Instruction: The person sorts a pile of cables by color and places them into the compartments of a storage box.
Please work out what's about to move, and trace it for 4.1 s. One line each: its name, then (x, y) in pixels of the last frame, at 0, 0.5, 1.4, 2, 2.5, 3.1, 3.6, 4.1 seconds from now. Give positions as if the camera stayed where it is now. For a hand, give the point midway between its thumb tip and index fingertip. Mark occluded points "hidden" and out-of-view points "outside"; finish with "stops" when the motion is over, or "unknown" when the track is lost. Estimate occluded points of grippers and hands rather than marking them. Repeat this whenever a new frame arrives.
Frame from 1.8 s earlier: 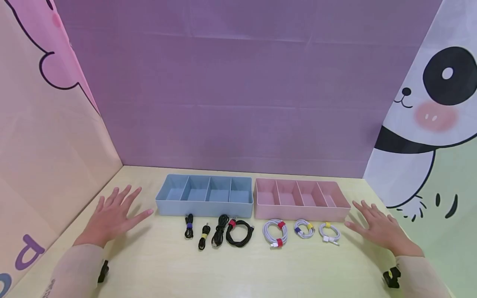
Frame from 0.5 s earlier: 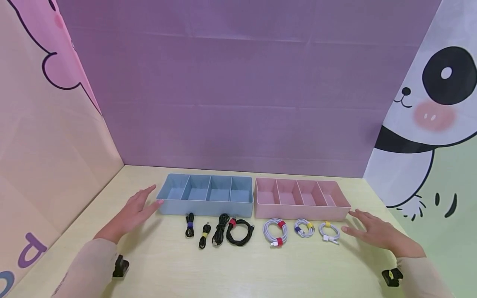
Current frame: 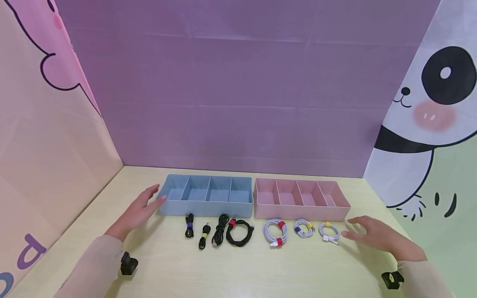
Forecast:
right hand: (336, 226) (336, 227) (323, 227) (321, 227) (322, 227) (325, 226) stops

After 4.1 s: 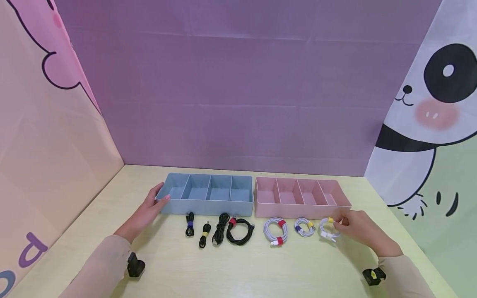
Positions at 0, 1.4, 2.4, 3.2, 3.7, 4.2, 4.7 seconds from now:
small white coiled cable with yellow tie: (329, 229) (328, 221) (327, 219) (322, 211) (319, 205) (317, 199) (317, 196)
right hand: (325, 222) (325, 216) (324, 212) (320, 206) (318, 201) (318, 196) (316, 193)

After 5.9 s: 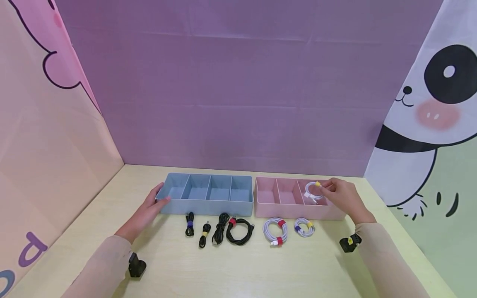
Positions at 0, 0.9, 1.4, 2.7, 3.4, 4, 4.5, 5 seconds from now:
right hand: (312, 188) (312, 189) (312, 189) (311, 199) (309, 207) (306, 212) (303, 216) (300, 221)

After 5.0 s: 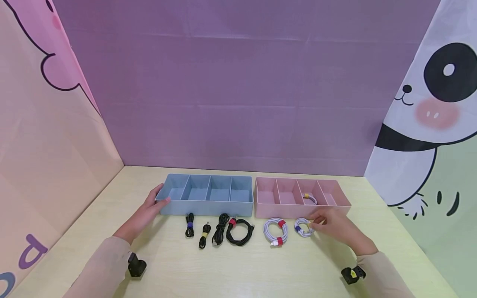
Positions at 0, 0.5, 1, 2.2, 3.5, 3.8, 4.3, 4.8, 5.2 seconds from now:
white coiled cable with blue and yellow ties: (304, 228) (303, 227) (303, 229) (304, 227) (304, 220) (303, 218) (302, 214) (301, 210) (299, 204)
right hand: (300, 221) (297, 224) (299, 225) (299, 223) (301, 217) (301, 215) (300, 211) (299, 207) (298, 203)

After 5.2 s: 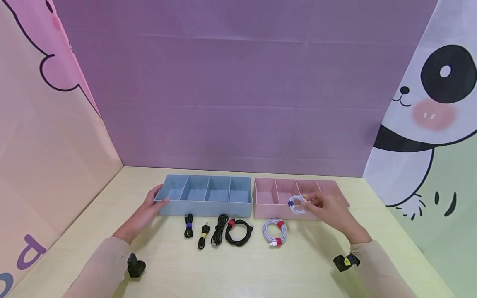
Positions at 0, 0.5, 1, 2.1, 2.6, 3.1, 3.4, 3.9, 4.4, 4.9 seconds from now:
white coiled cable with blue and yellow ties: (297, 204) (296, 200) (295, 196) (290, 192) (289, 192) (287, 192) (286, 192) (286, 199) stops
right hand: (296, 203) (293, 199) (293, 196) (289, 192) stops

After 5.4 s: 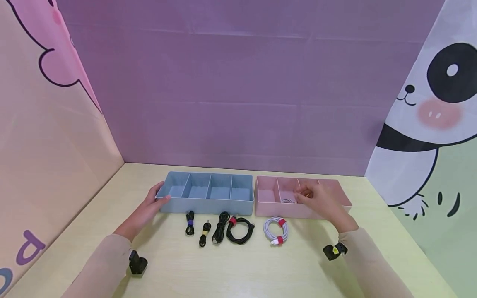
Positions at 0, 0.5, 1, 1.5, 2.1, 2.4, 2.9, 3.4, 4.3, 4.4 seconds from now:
right hand: (287, 195) (287, 199) (286, 208) (283, 213) (278, 219) (277, 223) stops

